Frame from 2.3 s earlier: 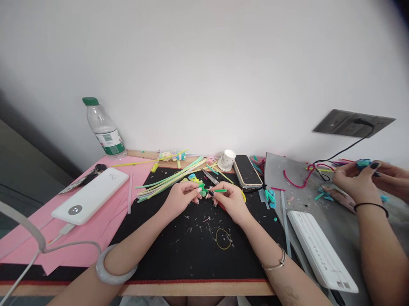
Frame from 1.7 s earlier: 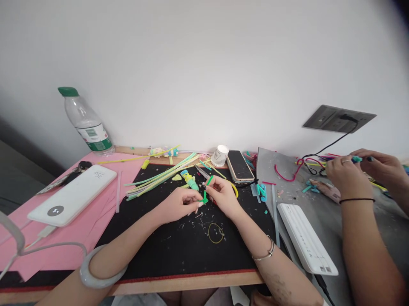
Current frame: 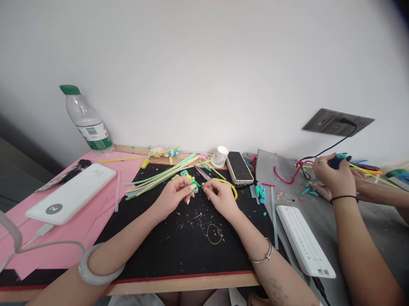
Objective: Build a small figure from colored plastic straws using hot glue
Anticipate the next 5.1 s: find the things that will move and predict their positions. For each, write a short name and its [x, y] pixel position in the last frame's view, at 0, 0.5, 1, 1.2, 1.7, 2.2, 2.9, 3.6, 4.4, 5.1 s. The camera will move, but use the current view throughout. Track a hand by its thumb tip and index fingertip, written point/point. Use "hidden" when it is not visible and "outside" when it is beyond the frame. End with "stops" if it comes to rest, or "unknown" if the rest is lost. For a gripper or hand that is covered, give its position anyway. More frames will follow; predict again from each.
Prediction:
small coiled green pipe cleaner: [196, 184] [196, 184] [195, 186] [196, 188] [193, 185] [193, 184] [202, 196] [201, 192] stops
left hand: [197, 186]/[192, 192] [198, 186]/[194, 187] [197, 185]/[194, 186] [196, 185]/[193, 186] [193, 183]/[195, 182] [193, 183]/[193, 185] [200, 201]/[199, 207] [201, 200]/[202, 188] [200, 189]/[198, 198] [201, 191]/[194, 202]
right hand: [204, 189]/[204, 193] [206, 188]/[205, 193] [203, 190]/[203, 195] [200, 195]/[198, 190] [205, 189]/[198, 187] [202, 193]/[192, 192] [204, 190]/[204, 192] [206, 185]/[209, 187] [204, 187]/[208, 198] [200, 189]/[197, 184]

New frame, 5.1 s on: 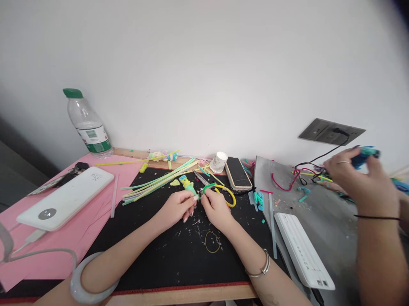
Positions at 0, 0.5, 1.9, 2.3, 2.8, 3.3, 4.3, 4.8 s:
small coiled green pipe cleaner: [199, 196] [198, 195] [198, 196] [201, 197] [195, 188] [198, 191] [198, 199] [193, 196]
left hand: [200, 197]/[193, 208] [198, 195]/[193, 207] [195, 193]/[192, 206] [198, 195]/[196, 195] [194, 186]/[191, 189] [196, 192]/[193, 192] [194, 195]/[192, 207] [200, 198]/[198, 205]
right hand: [199, 194]/[196, 189] [203, 194]/[207, 205] [203, 193]/[209, 203] [205, 191]/[209, 203] [211, 186]/[211, 197] [212, 184]/[210, 190] [201, 194]/[206, 198] [201, 193]/[207, 199]

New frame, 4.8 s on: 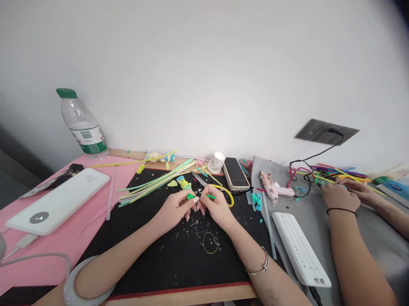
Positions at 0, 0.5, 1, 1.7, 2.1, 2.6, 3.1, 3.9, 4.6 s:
small coiled green pipe cleaner: [190, 196] [189, 193] [178, 183] [165, 176] [157, 174] [174, 180] [175, 178] [176, 179] [172, 177]
scissors with red and yellow handles: [208, 187] [208, 187] [208, 188] [204, 185] [205, 186] [197, 193] [198, 194] [198, 194] [194, 191]
left hand: [198, 198]/[195, 205] [194, 194]/[193, 200] [185, 183]/[184, 192] [173, 174]/[174, 181] [168, 171]/[169, 179] [183, 180]/[182, 190] [179, 179]/[180, 188] [180, 181]/[181, 189] [178, 178]/[179, 188]
right hand: [199, 194]/[205, 199] [205, 187]/[207, 194] [214, 202]/[215, 193] [201, 196]/[212, 197] [201, 196]/[213, 199] [197, 207]/[210, 205] [199, 205]/[213, 203] [205, 206]/[213, 208] [195, 209]/[207, 203]

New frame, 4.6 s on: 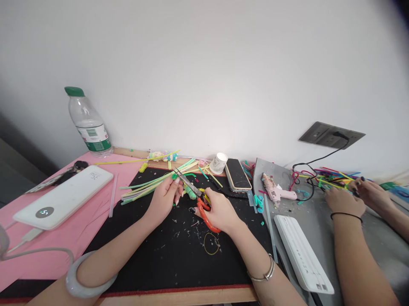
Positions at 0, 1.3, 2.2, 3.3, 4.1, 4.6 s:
small coiled green pipe cleaner: [174, 177] [177, 179] [197, 196] [208, 192] [211, 183] [207, 189]
yellow, green and blue figure: [189, 190] [189, 190] [189, 190] [188, 188] [199, 196] [201, 199]
scissors with red and yellow handles: [196, 191] [201, 187] [210, 182] stops
left hand: [180, 178]/[181, 188] [182, 178]/[184, 187] [200, 200]/[200, 211] [188, 187]/[185, 179] [200, 196]/[200, 187] [201, 201]/[204, 184]
right hand: [197, 209]/[209, 204] [201, 198]/[210, 203] [204, 193]/[208, 204] [207, 194]/[203, 192] [213, 186]/[213, 180] [211, 187]/[210, 186]

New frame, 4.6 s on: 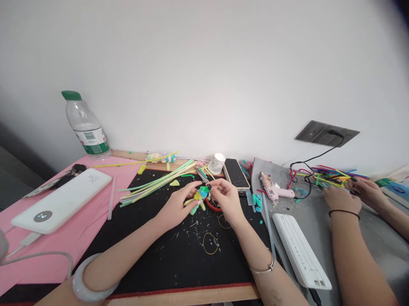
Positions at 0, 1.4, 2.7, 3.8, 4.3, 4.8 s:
yellow, green and blue figure: [199, 199] [198, 201] [190, 194] [192, 193] [189, 188] [184, 183]
pink hot glue gun: [273, 189] [273, 189] [280, 173] [224, 180] [253, 174] [267, 185]
left hand: [200, 201]/[203, 185] [198, 200]/[200, 190] [194, 192]/[186, 175] [192, 195]/[189, 176] [191, 191]/[185, 174] [186, 186]/[179, 171]
right hand: [209, 187]/[209, 186] [205, 189]/[204, 189] [280, 180]/[276, 176] [221, 191]/[214, 185] [248, 182]/[245, 178] [275, 194]/[277, 190]

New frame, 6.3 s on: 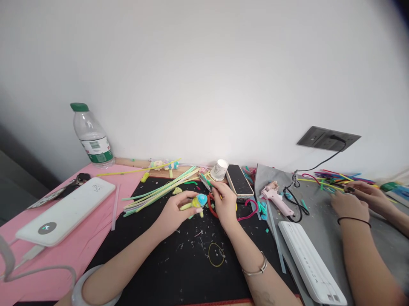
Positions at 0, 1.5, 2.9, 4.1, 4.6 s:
small coiled green pipe cleaner: [210, 184] [202, 188] [198, 189] [185, 183] [187, 184]
yellow, green and blue figure: [196, 203] [194, 202] [192, 202] [192, 194] [192, 196]
left hand: [201, 209]/[199, 197] [200, 201]/[199, 198] [198, 201]/[197, 195] [192, 194]/[179, 182] [182, 187]/[184, 184]
right hand: [216, 188]/[208, 183] [210, 191]/[204, 188] [206, 192]/[201, 191] [195, 206]/[197, 194] [196, 205]/[196, 197]

